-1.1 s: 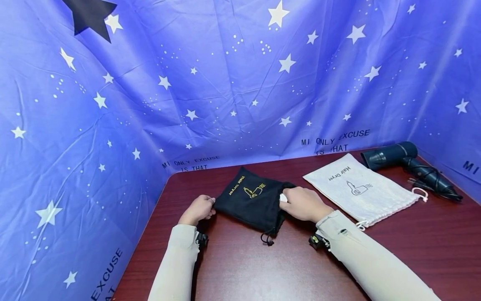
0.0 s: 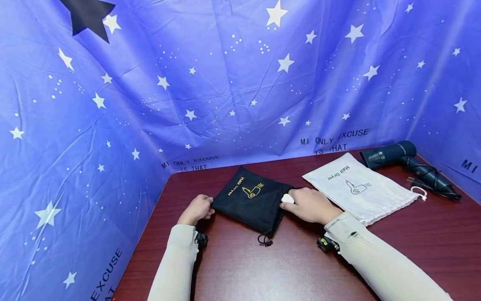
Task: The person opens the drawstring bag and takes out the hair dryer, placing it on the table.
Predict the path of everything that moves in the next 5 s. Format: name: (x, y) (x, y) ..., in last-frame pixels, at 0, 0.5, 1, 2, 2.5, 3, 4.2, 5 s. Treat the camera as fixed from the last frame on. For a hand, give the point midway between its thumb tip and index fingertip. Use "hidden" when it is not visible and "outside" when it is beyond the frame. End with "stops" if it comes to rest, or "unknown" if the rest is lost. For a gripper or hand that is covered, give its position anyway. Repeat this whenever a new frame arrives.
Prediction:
right hand: (293, 204) (292, 205) (293, 206) (296, 208) (296, 210) (299, 210) (308, 213) (312, 214)

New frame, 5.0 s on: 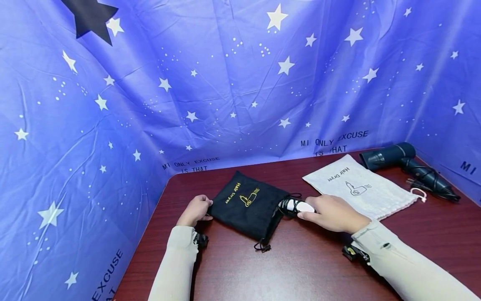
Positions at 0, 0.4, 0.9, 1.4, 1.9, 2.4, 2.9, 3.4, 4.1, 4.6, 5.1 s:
white hair dryer: (287, 205) (287, 205) (284, 205) (284, 205) (283, 206) (282, 208) (283, 209) (284, 212) (282, 215) (284, 213) (285, 210)
right hand: (312, 215) (312, 215) (315, 215) (318, 214) (316, 215) (318, 217) (321, 215) (323, 216) (320, 218) (322, 216) (324, 214)

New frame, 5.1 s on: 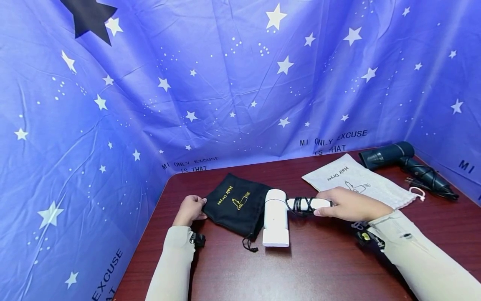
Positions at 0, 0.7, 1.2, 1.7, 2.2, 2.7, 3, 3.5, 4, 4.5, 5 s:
white hair dryer: (284, 209) (290, 200) (293, 192) (292, 180) (293, 170) (294, 166) (297, 162) (297, 162) (291, 163) stops
right hand: (323, 213) (333, 208) (333, 202) (331, 195) (325, 188) (322, 184) (323, 182) (319, 181) (311, 182) stops

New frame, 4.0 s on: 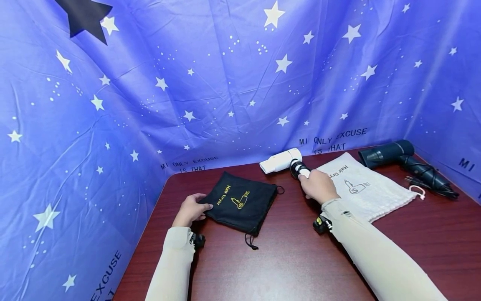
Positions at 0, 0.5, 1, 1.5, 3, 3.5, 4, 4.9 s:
black drawstring bag: (240, 203) (240, 203) (239, 204) (240, 203) (247, 204) (255, 206) (263, 208) (274, 213)
left hand: (215, 202) (215, 202) (215, 202) (216, 202) (231, 209) (236, 210) (244, 212) (253, 214)
right hand: (311, 181) (309, 181) (310, 178) (313, 170) (278, 206) (286, 208) (297, 213) (310, 223)

